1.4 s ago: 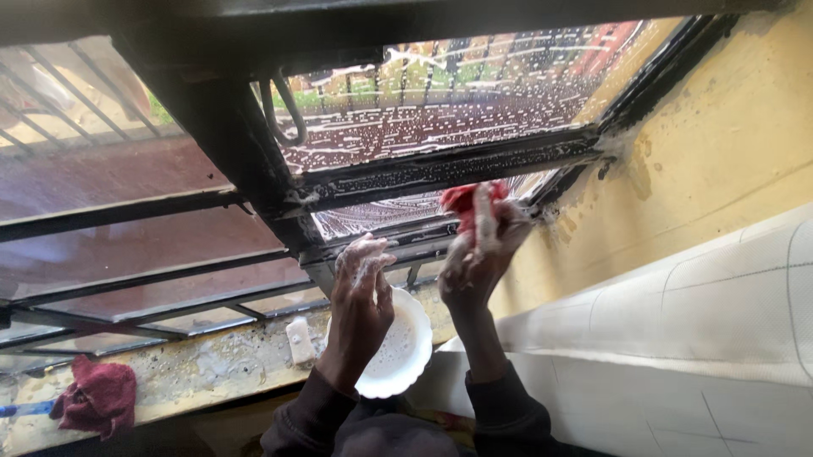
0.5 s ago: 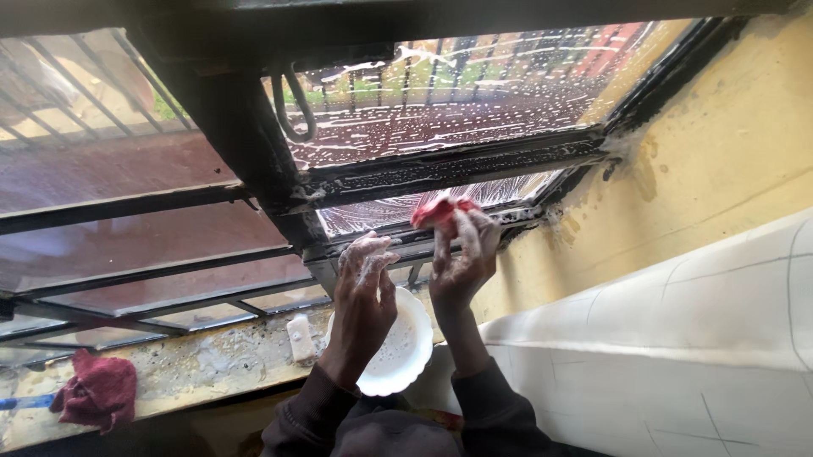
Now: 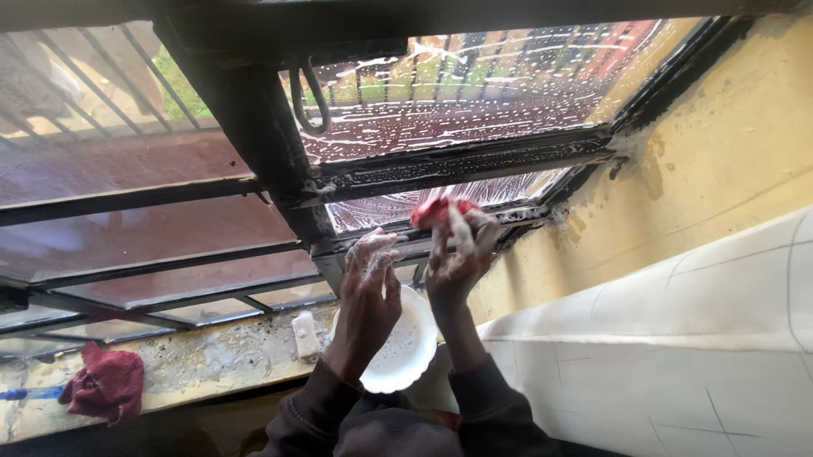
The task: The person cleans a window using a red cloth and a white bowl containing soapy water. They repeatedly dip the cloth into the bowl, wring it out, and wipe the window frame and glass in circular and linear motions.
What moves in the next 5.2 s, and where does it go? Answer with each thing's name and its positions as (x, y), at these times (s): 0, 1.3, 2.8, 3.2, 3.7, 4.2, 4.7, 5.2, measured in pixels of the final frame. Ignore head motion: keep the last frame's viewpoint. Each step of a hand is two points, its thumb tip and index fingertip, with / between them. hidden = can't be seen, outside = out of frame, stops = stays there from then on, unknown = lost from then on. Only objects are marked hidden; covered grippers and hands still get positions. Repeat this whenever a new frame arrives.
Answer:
small soapy red cloth: (440, 211) (401, 202) (351, 216) (353, 231) (348, 235) (441, 237) (391, 247) (502, 236)
left hand: (390, 271)/(399, 255) (378, 292)/(362, 246) (390, 294)/(350, 257) (383, 293)/(356, 255) (376, 290)/(348, 254) (370, 289)/(355, 254) stops
right hand: (440, 215)/(452, 201) (406, 207)/(414, 201) (347, 223)/(359, 219) (347, 239)/(356, 230) (368, 234)/(378, 239) (456, 232)/(460, 215) (390, 257)/(402, 241) (483, 245)/(510, 236)

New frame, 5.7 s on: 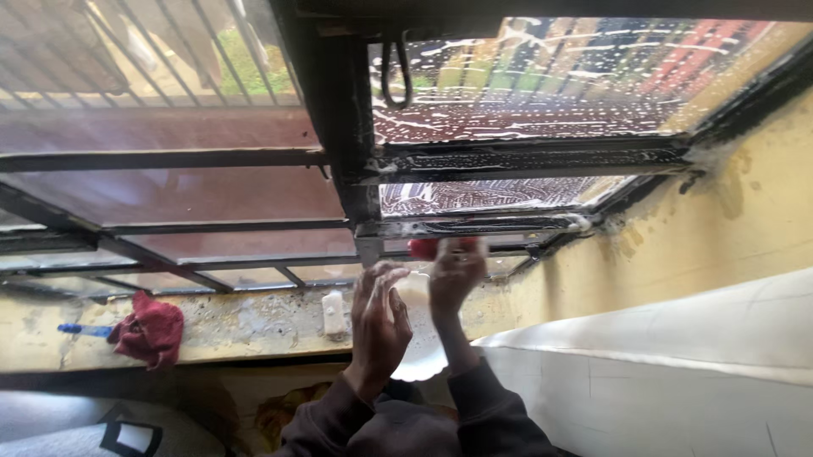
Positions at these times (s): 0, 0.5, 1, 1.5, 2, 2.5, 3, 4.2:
small soapy red cloth: (440, 248) (420, 245) (399, 248) (426, 244) (440, 246) (453, 247) (476, 242) (532, 239)
left hand: (394, 290)/(401, 270) (392, 270)/(396, 245) (390, 269)/(408, 264) (407, 271)/(408, 241) (403, 282)/(393, 238) (426, 282)/(432, 247) (452, 278)/(450, 245) (487, 267)/(503, 259)
right hand: (444, 241)/(454, 236) (403, 250)/(427, 240) (398, 267)/(399, 252) (403, 265)/(423, 243) (400, 266)/(411, 245) (423, 264)/(434, 248) (439, 260)/(452, 247) (506, 239)/(535, 235)

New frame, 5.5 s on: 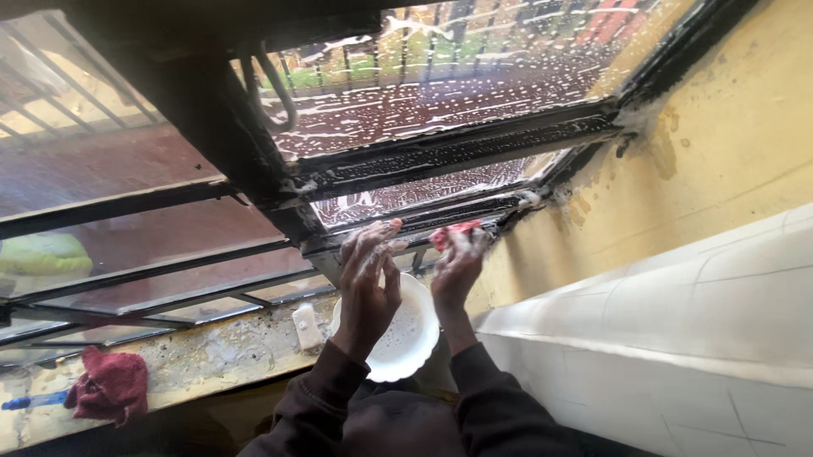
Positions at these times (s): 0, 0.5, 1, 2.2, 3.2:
small soapy red cloth: (455, 234) (430, 239) (454, 235) (448, 232) (443, 245)
left hand: (385, 258)/(392, 244) (385, 258)/(395, 239) (385, 267)/(393, 238) (394, 271)/(395, 240) (397, 272)/(397, 241)
right hand: (458, 244)/(460, 225) (419, 256)/(421, 244) (442, 237)/(464, 229) (433, 238)/(452, 229) (435, 246)/(447, 237)

